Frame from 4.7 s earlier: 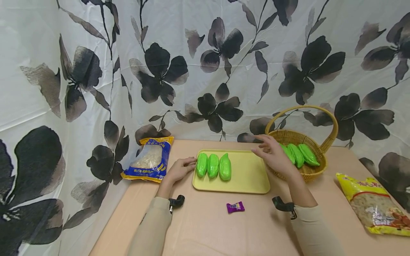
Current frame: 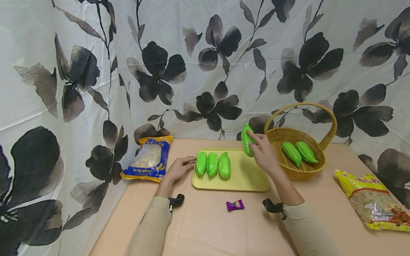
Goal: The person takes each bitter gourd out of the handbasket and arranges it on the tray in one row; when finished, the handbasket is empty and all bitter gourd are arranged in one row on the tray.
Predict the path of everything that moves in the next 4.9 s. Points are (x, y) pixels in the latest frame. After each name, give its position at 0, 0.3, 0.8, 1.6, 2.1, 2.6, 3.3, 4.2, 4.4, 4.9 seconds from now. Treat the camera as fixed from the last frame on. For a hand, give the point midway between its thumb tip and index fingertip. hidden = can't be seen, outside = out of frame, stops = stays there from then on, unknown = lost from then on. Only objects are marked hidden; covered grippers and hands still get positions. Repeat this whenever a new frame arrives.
green bitter gourd: (248, 141) (243, 144) (240, 152) (237, 163) stops
right hand: (248, 136) (242, 141) (238, 149) (233, 159) (232, 162) (232, 161) (240, 149) (270, 134) (277, 132) (283, 135)

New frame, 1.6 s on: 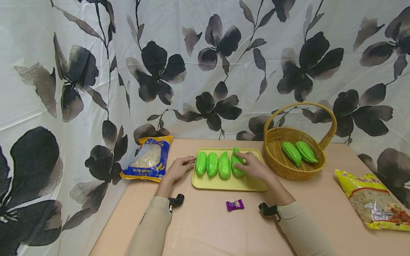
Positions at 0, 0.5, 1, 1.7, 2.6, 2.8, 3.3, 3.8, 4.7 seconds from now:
right hand: (233, 159) (231, 162) (232, 161) (240, 149) (270, 133) (277, 132) (283, 135) (288, 139) (284, 149)

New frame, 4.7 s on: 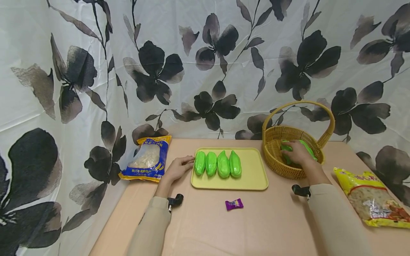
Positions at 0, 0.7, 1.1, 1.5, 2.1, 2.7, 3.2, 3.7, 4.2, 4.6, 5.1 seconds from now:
green bitter gourd: (287, 153) (286, 151) (286, 149) (289, 140) (281, 125) (263, 133) (255, 142) (250, 152) (247, 158) (246, 161) (246, 162)
right hand: (282, 147) (281, 149) (281, 147) (283, 137) (275, 124) (259, 131) (250, 140) (244, 149) (241, 155) (241, 157) (240, 158)

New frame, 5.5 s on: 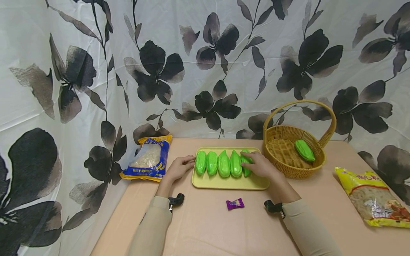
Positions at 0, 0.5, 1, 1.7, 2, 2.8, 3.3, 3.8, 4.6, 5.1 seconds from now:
green bitter gourd: (305, 151) (305, 151) (305, 151) (305, 151) (305, 151) (305, 151) (305, 151) (305, 151) (299, 151) (297, 143)
right hand: (241, 158) (241, 158) (243, 156) (243, 157) (243, 155) (268, 137) (286, 136) (295, 141) (293, 146) (293, 135)

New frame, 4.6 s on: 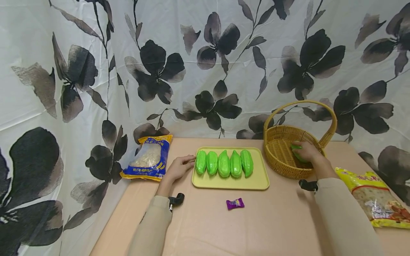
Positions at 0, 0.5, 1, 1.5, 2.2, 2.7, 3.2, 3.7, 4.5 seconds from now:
green bitter gourd: (299, 152) (298, 145) (291, 134) (280, 138) (262, 145) (258, 150) (257, 155) (257, 156) (257, 159)
right hand: (294, 146) (294, 135) (287, 125) (275, 132) (255, 142) (250, 148) (249, 152) (249, 155) (250, 157)

